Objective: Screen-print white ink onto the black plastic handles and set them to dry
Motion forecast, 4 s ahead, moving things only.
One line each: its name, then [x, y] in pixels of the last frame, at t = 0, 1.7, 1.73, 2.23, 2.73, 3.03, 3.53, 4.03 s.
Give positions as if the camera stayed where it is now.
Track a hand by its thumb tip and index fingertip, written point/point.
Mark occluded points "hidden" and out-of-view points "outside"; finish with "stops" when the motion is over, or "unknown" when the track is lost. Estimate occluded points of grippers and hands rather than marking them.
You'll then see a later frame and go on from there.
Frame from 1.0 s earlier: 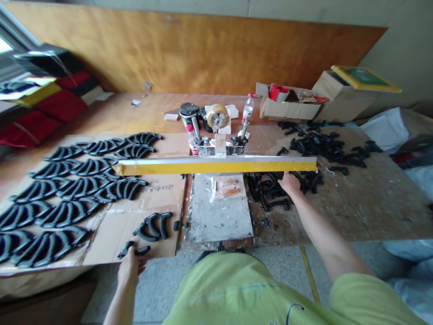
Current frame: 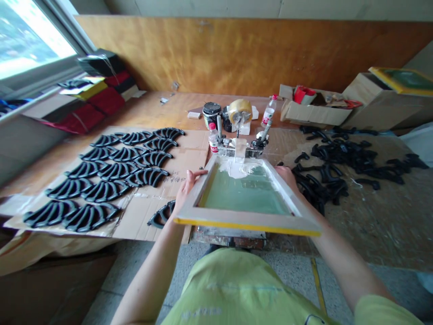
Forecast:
screen printing frame with yellow edge: [245, 192] [257, 161] [260, 156] [239, 156] stops
bunch of nested black handles: [162, 216] [162, 216] [162, 216] [162, 216] [142, 219] [136, 219] [138, 211] [124, 200]
black plastic handle: hidden [243, 185] [243, 185] [192, 210] hidden hidden hidden hidden
left hand: [192, 173]/[206, 175] [193, 153]/[203, 153] [193, 150]/[203, 150] [185, 210]/[193, 216] [151, 228]/[157, 238] [164, 226]/[160, 223] [170, 219]/[165, 213] [144, 209]/[139, 204]
right hand: [271, 172]/[266, 169] [261, 172]/[262, 165] [256, 177]/[257, 170] [196, 219]/[194, 213] [175, 216]/[182, 214] [172, 216]/[177, 214] [167, 219]/[171, 211] [142, 218]/[142, 211]

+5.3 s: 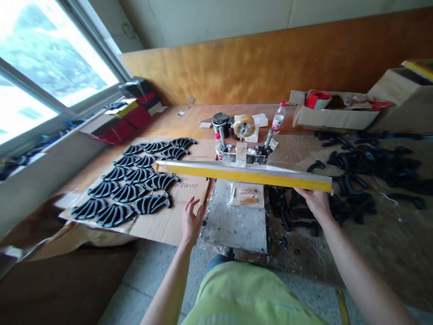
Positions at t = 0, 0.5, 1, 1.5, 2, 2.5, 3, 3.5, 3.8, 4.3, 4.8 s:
screen printing frame with yellow edge: [244, 172] [244, 172] [252, 173] [248, 172] [242, 209] [238, 211] [237, 211] [234, 212] [244, 172] [233, 169] [233, 169]
small ink-covered squeegee: hidden hidden hidden hidden hidden [243, 177] [240, 194] [237, 169] hidden hidden hidden
black plastic handle: hidden [238, 189] [232, 193] [234, 194] hidden hidden hidden hidden [235, 194] [208, 207] [185, 219]
left hand: [201, 206]/[200, 201] [202, 189]/[202, 185] [201, 171]/[203, 171] [190, 161]/[202, 163] [197, 190]/[206, 190] [210, 204]/[210, 196] [210, 204]/[210, 197] [206, 200]/[208, 194] [188, 162]/[203, 162] [211, 206]/[219, 212] unknown
right hand: [295, 187]/[298, 181] [240, 196]/[237, 188] [234, 191]/[230, 186] [235, 200]/[231, 189] [277, 181]/[274, 178] [241, 177]/[241, 176] [242, 198]/[238, 200] [238, 175]/[233, 163] [272, 173]/[271, 171] [220, 216]/[216, 213] [240, 216]/[237, 211]

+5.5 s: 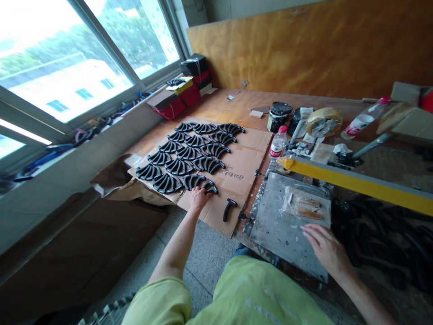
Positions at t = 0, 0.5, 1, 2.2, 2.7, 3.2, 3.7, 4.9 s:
screen printing frame with yellow edge: [355, 181] [355, 181] [355, 181] [312, 219] [296, 222] [294, 221] [296, 224] [293, 177]
small ink-covered squeegee: hidden hidden hidden hidden [313, 185] [311, 206] [311, 182] hidden
left hand: [210, 193]/[206, 192] [208, 185]/[202, 184] [226, 193]/[221, 191] [274, 188]/[274, 190] [266, 208]/[262, 198] [265, 208]/[262, 200] [270, 208]/[265, 196] unknown
right hand: [306, 235]/[301, 229] [312, 234]/[306, 229] [387, 239]/[374, 231] [355, 215]/[348, 216] [312, 184]/[314, 182] [314, 212]/[310, 214] [309, 188]/[307, 175] [389, 253]/[376, 243]

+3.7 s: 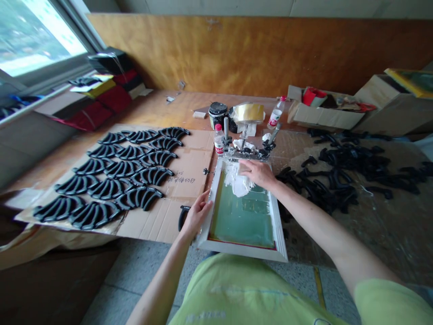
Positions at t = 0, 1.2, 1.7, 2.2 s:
screen printing frame with yellow edge: [244, 208] [237, 168] [251, 165] [245, 205]
black plastic handle: hidden [299, 199] [248, 187] hidden
right hand: [242, 175]/[239, 165] [300, 205]/[294, 201] [252, 191]/[247, 191] [276, 176]/[272, 171]

